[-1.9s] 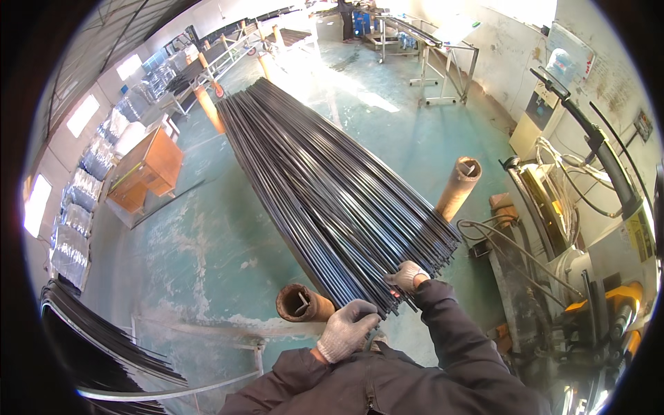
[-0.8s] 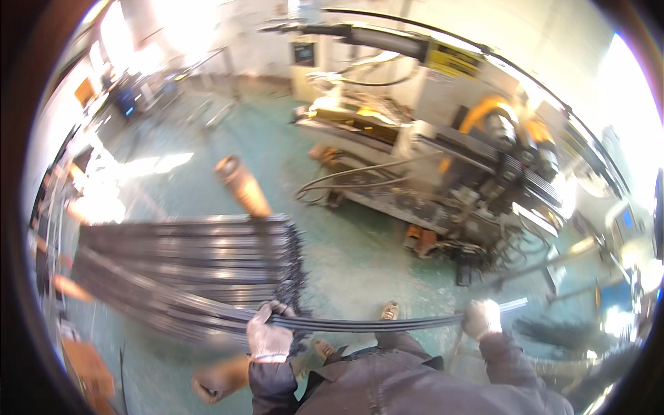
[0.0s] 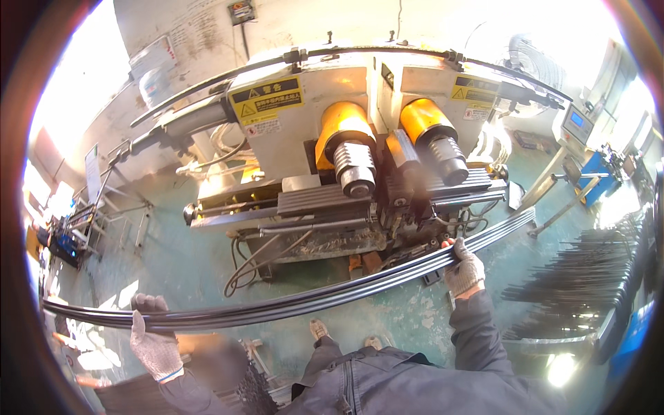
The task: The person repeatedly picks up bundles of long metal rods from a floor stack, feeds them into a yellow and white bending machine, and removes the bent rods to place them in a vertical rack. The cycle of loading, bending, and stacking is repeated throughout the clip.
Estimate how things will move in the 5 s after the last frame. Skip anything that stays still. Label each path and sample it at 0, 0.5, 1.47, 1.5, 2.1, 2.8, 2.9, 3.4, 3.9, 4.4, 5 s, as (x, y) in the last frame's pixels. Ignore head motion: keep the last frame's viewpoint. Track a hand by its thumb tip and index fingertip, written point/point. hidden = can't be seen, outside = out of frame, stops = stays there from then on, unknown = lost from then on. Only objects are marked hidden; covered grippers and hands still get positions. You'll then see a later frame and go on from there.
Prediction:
bundle of dark metal rods: (337, 296) (346, 208) (385, 200) (383, 202) (412, 191) (386, 184) (380, 183) (437, 196) (441, 243) (412, 216) (392, 188)
left hand: (134, 310)/(137, 296) (181, 219)/(188, 220) (221, 207)/(233, 204) (214, 207)/(227, 203) (240, 208)/(250, 204) (135, 230)/(137, 226) (134, 227)/(137, 225) (127, 237)/(135, 235) (241, 276)/(238, 269) (237, 256)/(239, 249) (202, 223)/(195, 220)
right hand: (461, 240)/(454, 240) (428, 188)/(423, 184) (421, 204)/(409, 206) (420, 210)/(412, 209) (409, 237)/(407, 240) (383, 301)/(384, 308) (380, 300)/(379, 309) (361, 289)/(363, 300) (401, 281)/(402, 283) (392, 273)/(394, 280) (424, 187)/(417, 185)

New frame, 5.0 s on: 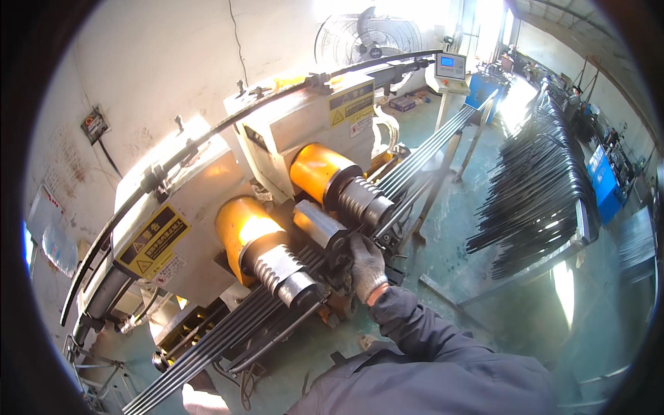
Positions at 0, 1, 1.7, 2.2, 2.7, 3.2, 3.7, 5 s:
bundle of dark metal rods: (324, 252) (325, 254) (331, 264) (327, 259) (325, 260) (329, 263) (328, 257) (399, 312)
left hand: (184, 386)/(176, 385) (85, 267)/(82, 257) (178, 155)/(164, 142) (177, 157)/(164, 144) (183, 151)/(169, 142) (150, 136)/(147, 139) (161, 196)/(151, 161) outside
right hand: (355, 234)/(345, 233) (336, 222)/(333, 218) (338, 233)/(330, 224) (338, 227)/(333, 222) (336, 228)/(328, 224) (337, 234)/(329, 222) (341, 242)/(328, 231) (383, 259)/(374, 257)

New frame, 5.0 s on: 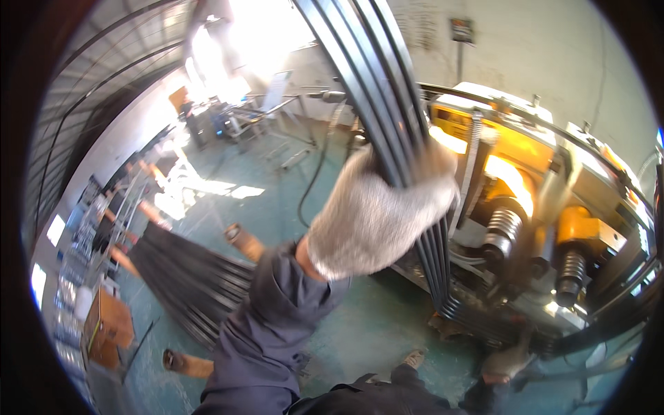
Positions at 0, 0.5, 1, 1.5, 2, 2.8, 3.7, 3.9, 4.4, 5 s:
bundle of dark metal rods: (503, 332) (385, 398) outside hidden hidden hidden hidden hidden hidden hidden
left hand: (447, 189)/(446, 168) (204, 391)/(192, 385) unknown
right hand: (527, 324)/(526, 318) (433, 331)/(445, 314) (186, 369)/(194, 363) unknown

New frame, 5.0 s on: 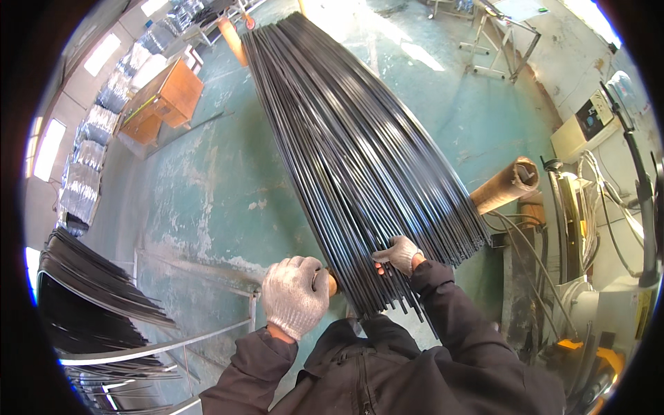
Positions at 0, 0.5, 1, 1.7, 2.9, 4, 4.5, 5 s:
bundle of dark metal rods: (327, 161) (335, 177) (388, 280) (552, 399) (567, 395) (560, 396) outside (581, 403)
left hand: (322, 273)/(317, 272) (392, 344)/(392, 337) (404, 286)/(400, 291) (591, 361)/(599, 347) (599, 276)/(597, 283) (604, 276)/(599, 277) (588, 255)/(585, 263) (578, 145)/(580, 152)
right hand: (375, 253)/(380, 252) (418, 314)/(428, 321) outside outside (559, 408)/(558, 405) (559, 410)/(556, 400) outside (490, 394)/(483, 391)

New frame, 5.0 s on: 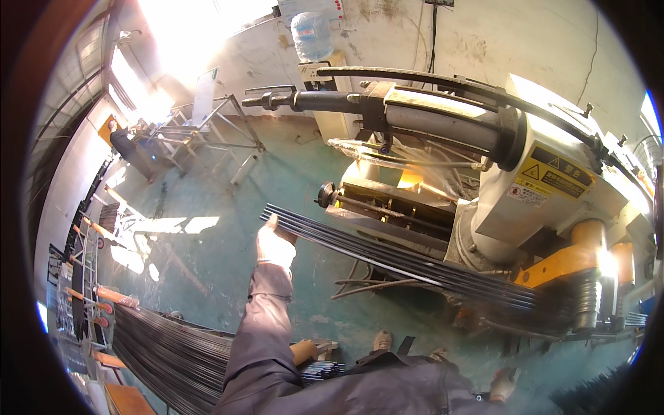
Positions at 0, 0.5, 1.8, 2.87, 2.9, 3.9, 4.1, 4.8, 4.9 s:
bundle of dark metal rods: (586, 314) (577, 312) (558, 316) (580, 310) (582, 311) (599, 326) stops
left hand: (272, 214)/(281, 212) (260, 205)/(268, 200) (417, 314)/(414, 308) (429, 211)/(431, 199) (434, 200)/(434, 187) unknown
right hand: (510, 364)/(503, 368) (505, 378)/(498, 381) (518, 359)/(514, 361) (591, 310)/(588, 304) (591, 310)/(588, 303) (594, 298)/(593, 289) (596, 296)/(593, 289) stops

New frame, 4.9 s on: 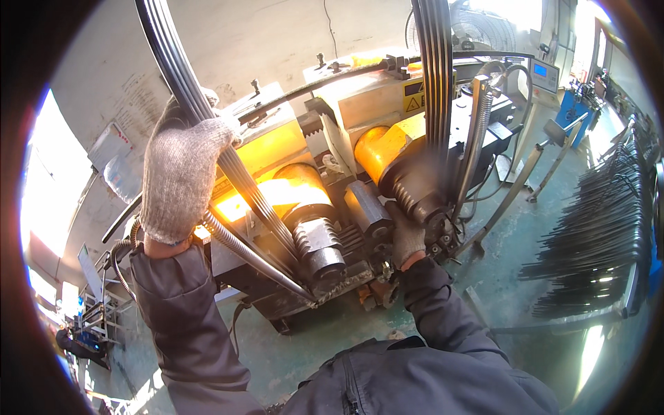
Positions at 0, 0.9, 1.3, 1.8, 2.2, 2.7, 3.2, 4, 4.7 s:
bundle of dark metal rods: (361, 251) (364, 248) (368, 243) (373, 234) (370, 244) (424, 344) outside hidden hidden
left hand: (223, 127)/(218, 108) (210, 135)/(207, 113) (201, 137)/(199, 119) (202, 138)/(195, 123) (203, 152)/(206, 138) outside unknown
right hand: (390, 208)/(383, 207) (389, 216)/(385, 211) (387, 217)/(381, 212) (385, 216)/(378, 212) (386, 233)/(381, 221) (410, 267)/(410, 256) outside unknown

